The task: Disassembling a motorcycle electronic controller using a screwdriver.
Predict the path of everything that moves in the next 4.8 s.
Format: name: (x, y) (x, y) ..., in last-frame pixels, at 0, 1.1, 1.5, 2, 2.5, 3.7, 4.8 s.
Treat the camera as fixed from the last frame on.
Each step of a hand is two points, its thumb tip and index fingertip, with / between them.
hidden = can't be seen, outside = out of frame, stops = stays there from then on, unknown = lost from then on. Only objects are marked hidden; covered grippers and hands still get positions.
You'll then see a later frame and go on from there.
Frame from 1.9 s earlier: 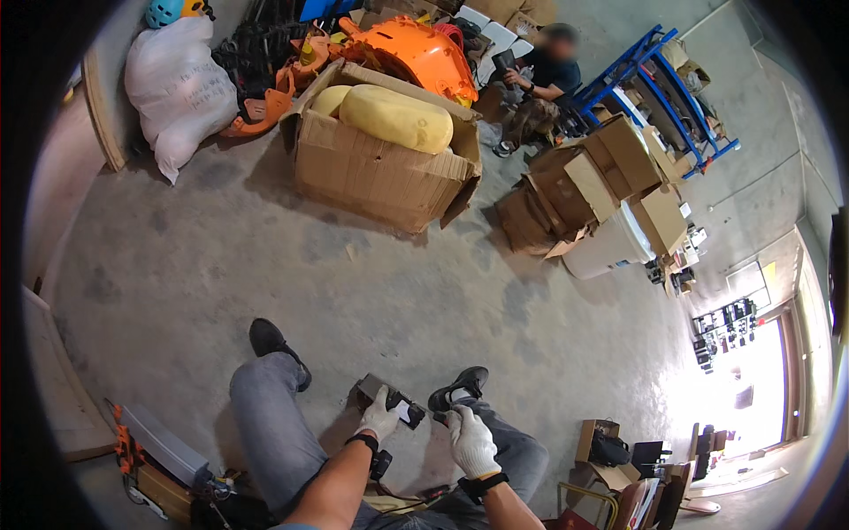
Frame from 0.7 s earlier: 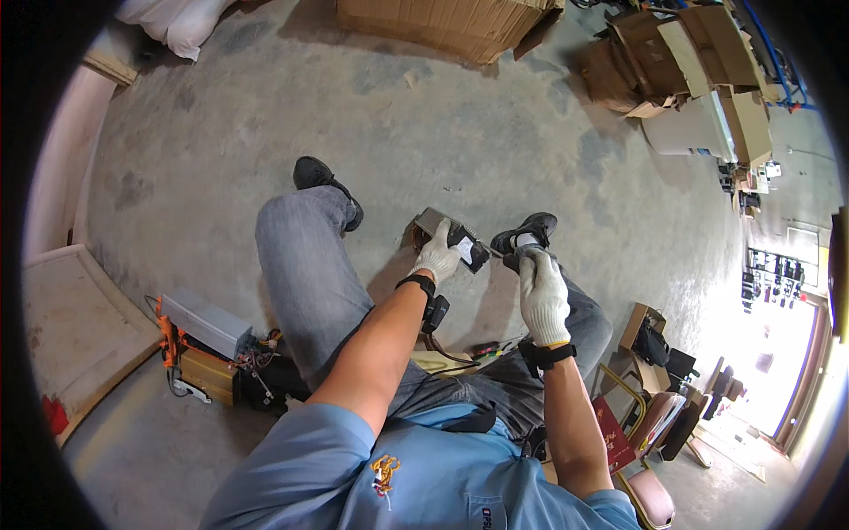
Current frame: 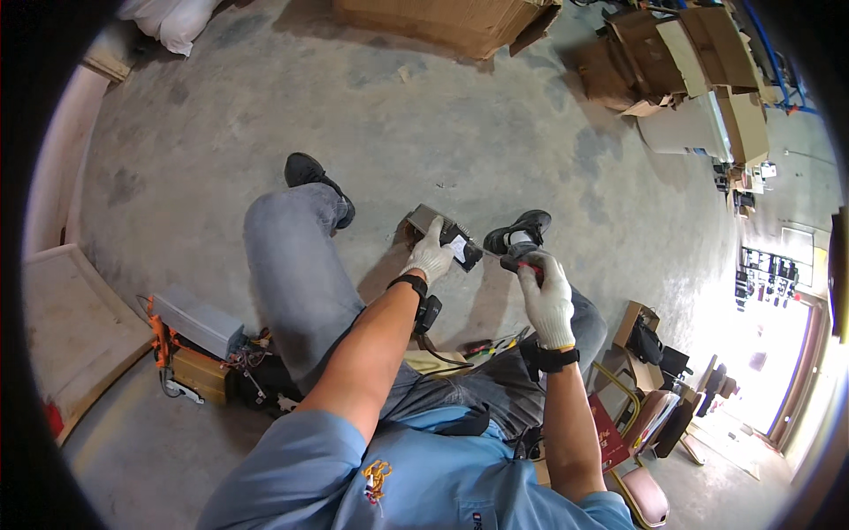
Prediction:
black-handled screwdriver: (509, 262) (463, 241) (464, 240) (460, 241) (461, 240) (495, 247) (502, 256)
left hand: (448, 245)/(437, 217) (449, 252)/(432, 226) (449, 254)/(433, 226) (449, 252)/(434, 225) (449, 253)/(435, 228) (439, 244)/(418, 209) (434, 251)/(411, 224)
right hand: (528, 267)/(533, 257) (464, 248)/(473, 242) (462, 251)/(473, 246) (464, 253)/(474, 246) (461, 252)/(475, 245) (474, 254)/(474, 258) (483, 260)/(485, 266)

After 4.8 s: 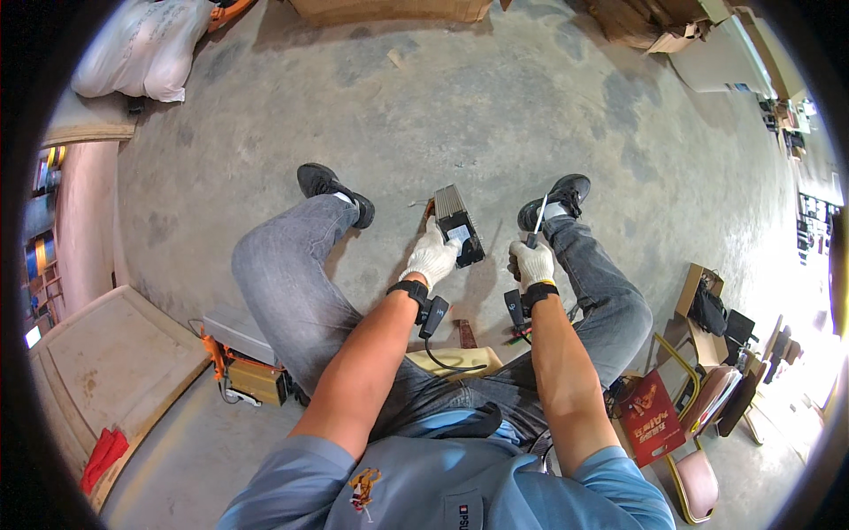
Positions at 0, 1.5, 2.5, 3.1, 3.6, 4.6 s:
black-handled screwdriver: (533, 236) (515, 237) (495, 231) (490, 231) stops
left hand: (453, 242)/(428, 216) (467, 233)/(440, 208) (465, 234)/(442, 202) (461, 237)/(432, 207) (453, 238)/(432, 212) (458, 239)/(441, 214)
right hand: (513, 242)/(515, 249) (488, 242)/(488, 241) (472, 239)/(479, 239) (469, 237)/(470, 239) (464, 238)/(468, 239) (465, 246)/(469, 245)

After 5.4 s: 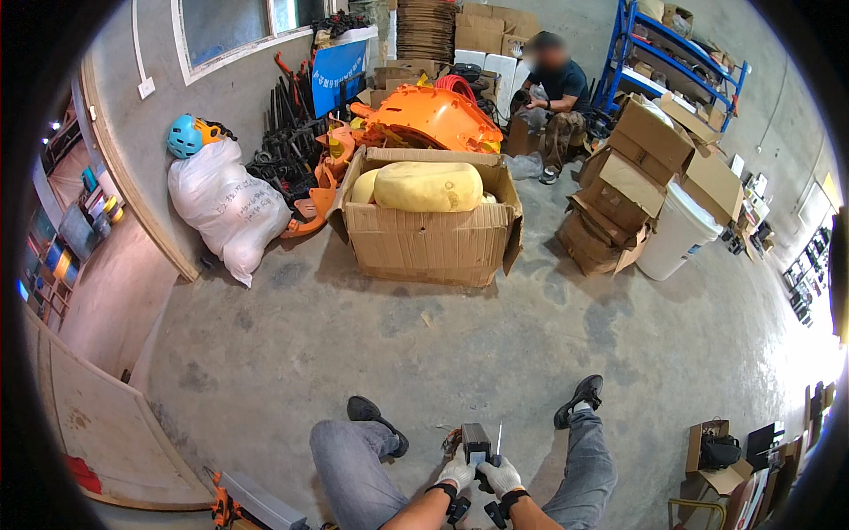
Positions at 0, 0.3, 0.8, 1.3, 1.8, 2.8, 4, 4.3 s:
black-handled screwdriver: (497, 456) (498, 456) (497, 457) (497, 456) (507, 458) (520, 458) (494, 456) (496, 456)
right hand: (480, 465)/(484, 464) (480, 465)/(484, 464) (481, 466)/(486, 465) (480, 464)/(488, 463) (495, 466)/(499, 466) (523, 470)/(530, 456) (496, 466)/(499, 449) (497, 467)/(502, 451)

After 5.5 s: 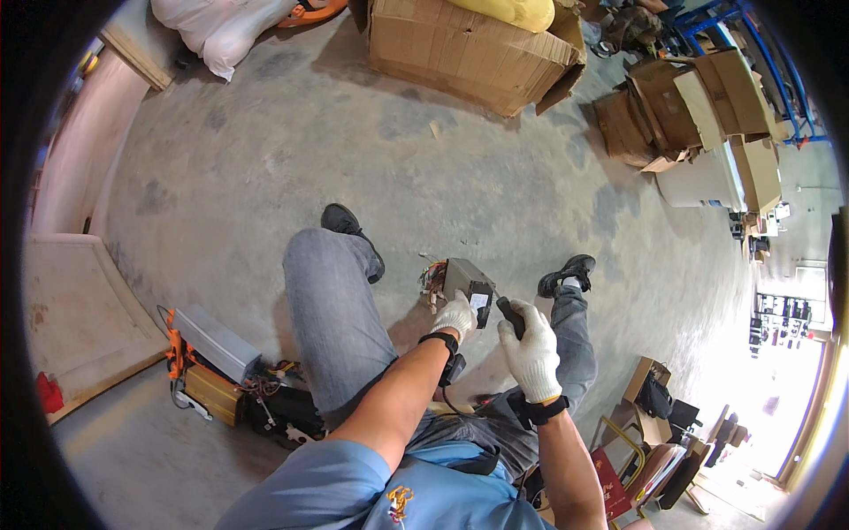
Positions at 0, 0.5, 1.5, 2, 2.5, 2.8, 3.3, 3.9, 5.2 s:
left hand: (467, 309)/(453, 294) (468, 309)/(454, 295) (470, 311)/(455, 295) (469, 308)/(456, 296) (473, 308)/(458, 297) (475, 326)/(459, 300) (479, 324)/(462, 301) (469, 322)/(464, 300) (462, 322)/(460, 303)
right hand: (505, 324)/(515, 305) (499, 325)/(508, 307) (499, 326)/(508, 308) (499, 323)/(513, 296) (500, 310)/(524, 300) (500, 312)/(521, 307) (502, 312)/(522, 308) (494, 311)/(513, 308) (493, 312)/(513, 307)

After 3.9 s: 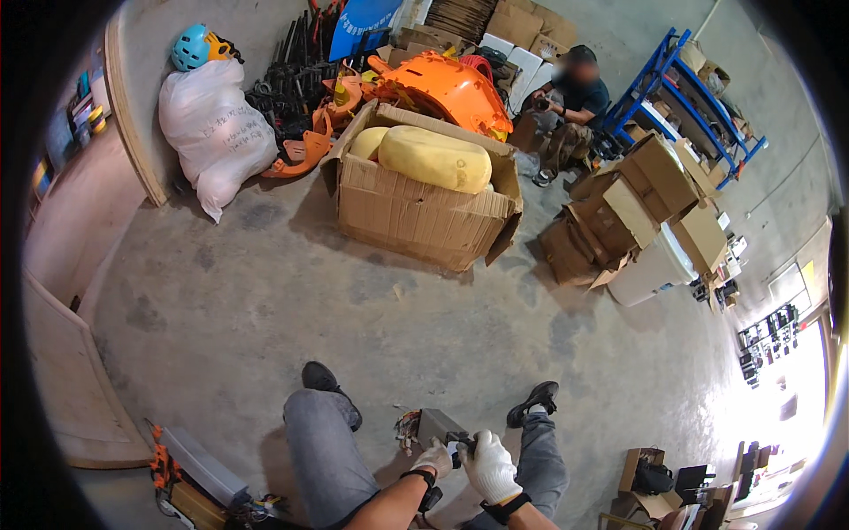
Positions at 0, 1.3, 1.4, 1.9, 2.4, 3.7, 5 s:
grey metal motorcycle controller: (442, 433) (443, 435) (423, 429) (434, 431) (445, 436) (442, 432) (429, 431)

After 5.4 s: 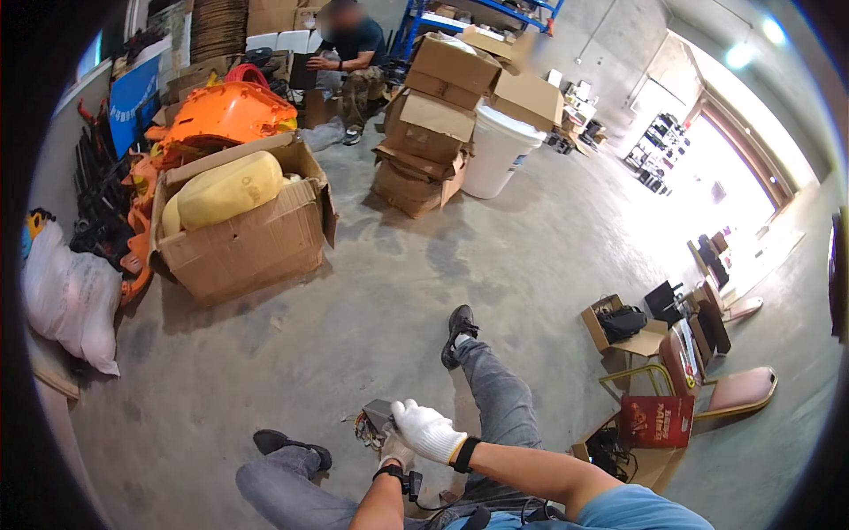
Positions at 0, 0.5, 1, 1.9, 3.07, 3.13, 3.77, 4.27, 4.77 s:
grey metal motorcycle controller: (382, 416) (374, 423) (403, 416) (394, 417) (392, 415) (417, 407) (397, 410) (421, 405) (408, 414)
black-handled screwdriver: (398, 420) (401, 418) (405, 416) (402, 417) (398, 423) (427, 413) (417, 414) stops
left hand: (419, 435)/(410, 420) (414, 444)/(407, 423) (420, 440)/(403, 426) (415, 433)/(394, 424) (411, 441)/(398, 429) (424, 433)/(405, 422) (413, 425)/(395, 420) (445, 433)/(445, 413) (430, 436)/(401, 424)
right hand: (404, 426)/(406, 414) (396, 431)/(398, 418) (401, 429)/(415, 415) (399, 429)/(414, 413) (398, 429)/(408, 416) (417, 423)/(425, 409) (424, 422)/(413, 400) (443, 414)/(441, 399) (420, 422)/(420, 405)

